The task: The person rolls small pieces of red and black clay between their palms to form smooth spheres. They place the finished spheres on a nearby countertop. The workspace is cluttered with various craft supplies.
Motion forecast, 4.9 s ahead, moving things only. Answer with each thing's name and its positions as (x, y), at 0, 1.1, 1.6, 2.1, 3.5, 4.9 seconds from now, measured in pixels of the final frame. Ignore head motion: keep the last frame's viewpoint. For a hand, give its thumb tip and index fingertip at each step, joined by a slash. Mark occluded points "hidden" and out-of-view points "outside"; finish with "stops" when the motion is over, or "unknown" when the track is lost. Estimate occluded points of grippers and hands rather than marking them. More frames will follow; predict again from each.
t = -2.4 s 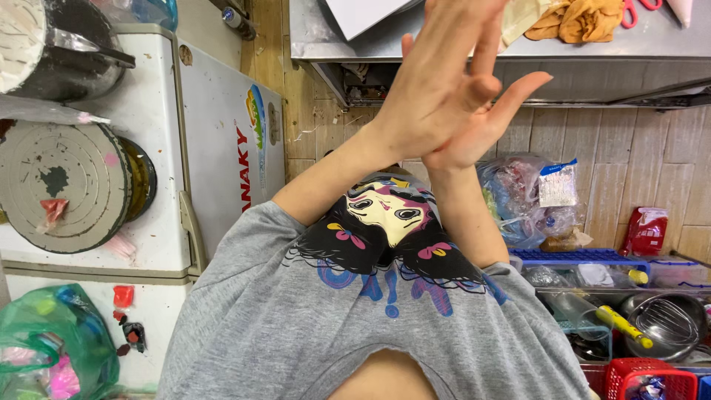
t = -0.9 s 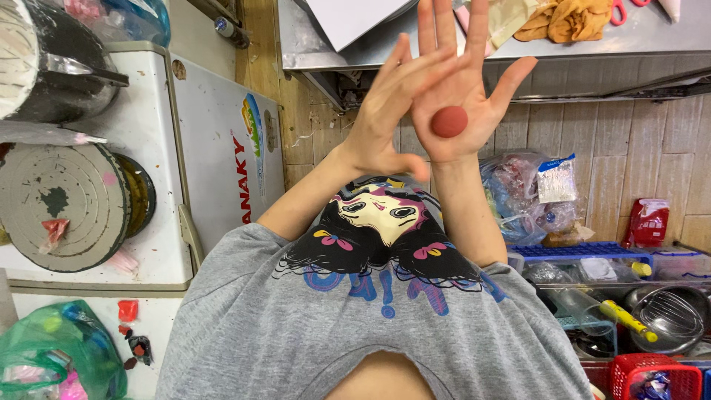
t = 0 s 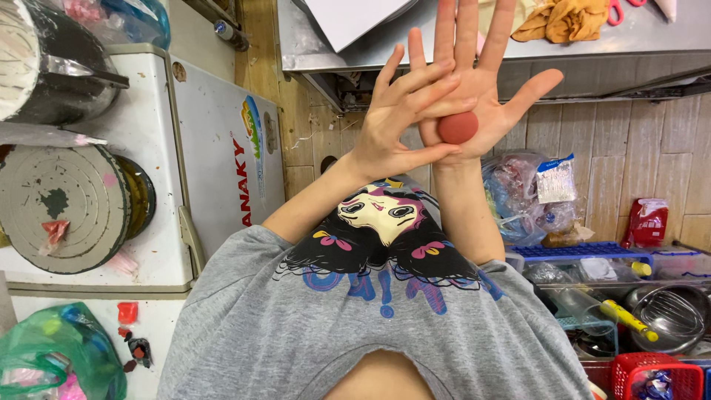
red clay ball: (458, 127) (451, 117) (446, 119) (441, 116) (431, 121) (432, 116)
left hand: (459, 149)/(461, 94) (455, 142)/(439, 70) (445, 145)/(435, 62) (437, 156)/(431, 70) (433, 144)/(420, 73) (423, 163)/(439, 101)
right hand: (561, 78)/outside (557, 85)/(508, 1) (550, 78)/(496, 1) (550, 68)/outside (534, 71)/(478, 4) (522, 68)/(465, 9)

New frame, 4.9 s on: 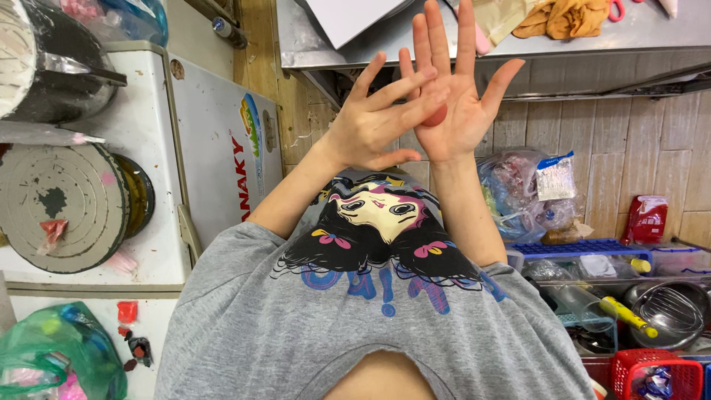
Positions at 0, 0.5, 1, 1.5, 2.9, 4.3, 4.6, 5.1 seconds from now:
red clay ball: (433, 112) (426, 113) (424, 118) (424, 117) (395, 95) (374, 69) (382, 86) (367, 92)
left hand: (425, 160)/(440, 97) (422, 137)/(427, 70) (419, 149)/(421, 71) (422, 147)/(427, 79) (401, 117)/(395, 49) (362, 74)/(373, 42) (381, 118)/(368, 63) (371, 106)/(360, 62)
right hand: (524, 63)/(466, 4) (519, 61)/(455, 4) (511, 61)/(447, 9) (502, 62)/(440, 13) (453, 73)/(403, 58) (374, 88)/(384, 50) (383, 92)/(401, 34) (367, 98)/(388, 38)

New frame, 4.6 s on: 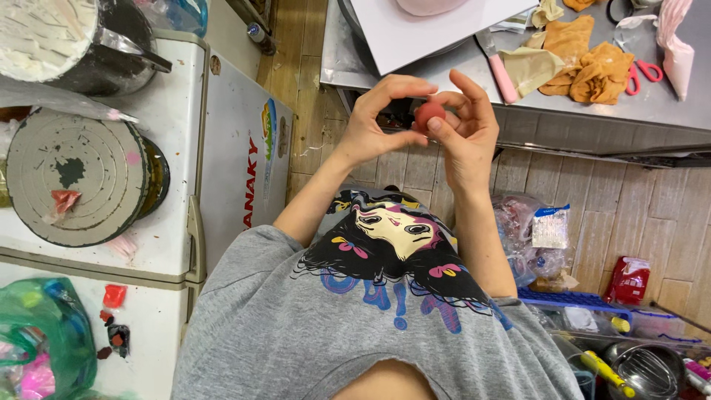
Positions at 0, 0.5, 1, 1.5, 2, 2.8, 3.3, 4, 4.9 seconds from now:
red clay ball: (429, 116) (416, 119) (366, 76) (412, 7) outside (401, 56) (363, 74) (358, 59) (361, 55)
pink cake on white square board: (431, 8) (431, 8) (431, 8) outside outside outside stops
left hand: (423, 144)/(423, 93) (417, 132)/(420, 91) (349, 117)/(346, 22) (381, 99)/(391, 43) (375, 91)/(383, 51) (393, 59)/(403, 49) (375, 86)/(368, 70) (368, 78)/(357, 42) (261, 229)/(250, 216)
right hand: (430, 121)/(455, 73) (415, 124)/(442, 74) (364, 82)/(378, 54) (407, 12)/outside outside (412, 57)/(418, 43) (411, 97)/(414, 79) (407, 127)/(407, 115) (347, 59)/(355, 33)

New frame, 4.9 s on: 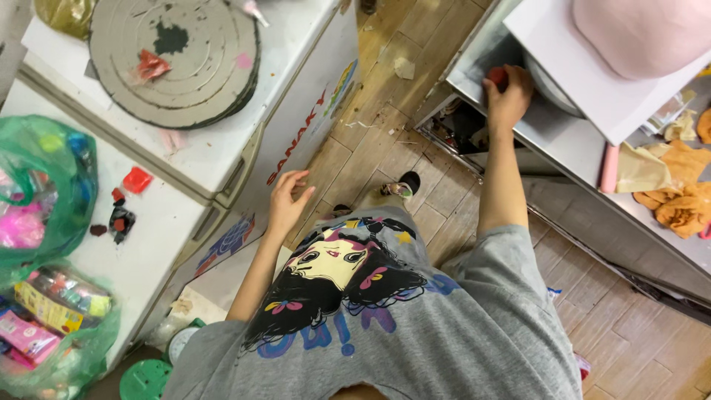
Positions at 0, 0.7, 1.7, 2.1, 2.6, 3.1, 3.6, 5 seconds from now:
red clay ball: (498, 78) (624, 38) (575, 128) (580, 133) (587, 140) (594, 149) (605, 151) (597, 149)
left hand: (312, 189)/(308, 172) (503, 129)/(532, 89) (576, 128)/(592, 102) (606, 141)/(641, 105) (633, 183)/(692, 129) (577, 176)/(638, 119) (588, 175)/(647, 101) (566, 194)/(616, 128)
right hand: (481, 74)/(507, 55) (612, 54)/(646, 29) (645, 151)/(664, 89) (645, 129)/(618, 65) (625, 114)/(593, 55) (697, 117)/(656, 37) outside/(675, 38) (694, 122)/(651, 50)

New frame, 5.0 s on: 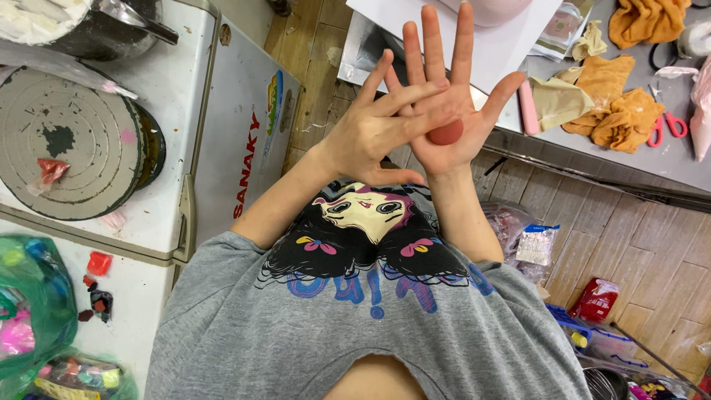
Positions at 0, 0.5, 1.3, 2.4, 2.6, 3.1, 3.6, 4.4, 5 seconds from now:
red clay ball: (444, 130) (449, 125) (439, 130) (437, 130) (435, 130) (429, 132) (426, 133) (430, 130) (420, 119)
left hand: (424, 186)/(444, 110) (418, 192)/(394, 88) (431, 154)/(428, 79) (425, 146)/(438, 104) (424, 145)/(438, 93) (422, 160)/(443, 89) (429, 165)/(433, 90) (439, 151)/(406, 88) (421, 134)/(410, 63)
right hand: (528, 74)/(467, 12) (548, 83)/(492, 6) (533, 84)/(471, 11) (529, 89)/(474, 15) (525, 86)/(468, 18) (511, 81)/(447, 18) (508, 85)/(448, 23) (528, 113)/(482, 28) (501, 108)/(454, 52)

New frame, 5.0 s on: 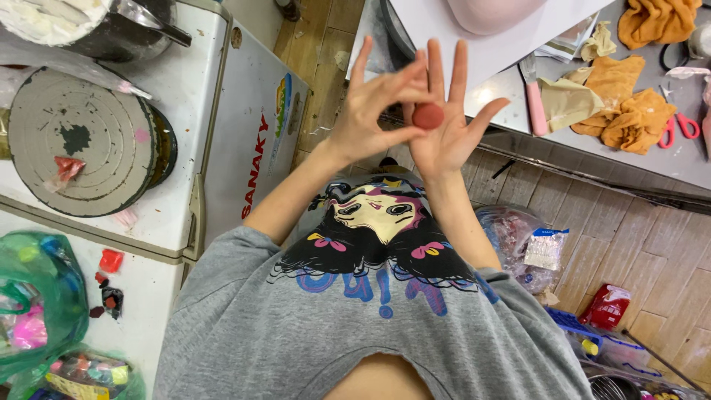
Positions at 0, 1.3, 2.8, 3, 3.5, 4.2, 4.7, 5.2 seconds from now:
red clay ball: (428, 116) (482, 0) (417, 76) (418, 76) (421, 78) (541, 158) outside outside
pink cake on white square board: (494, 10) outside (478, 1) stops
left hand: (428, 132)/(418, 59) (480, 16)/outside (415, 85)/(406, 53) (394, 86)/(384, 61) (421, 87)/(421, 63) (513, 173)/(549, 126) (664, 99)/(697, 51) (687, 94)/outside
right hand: (509, 106)/(462, 50) (495, 106)/(521, 69) (490, 106)/(517, 66) (494, 103)/(524, 67) (460, 125)/(470, 103) (541, 156)/(538, 146) outside outside

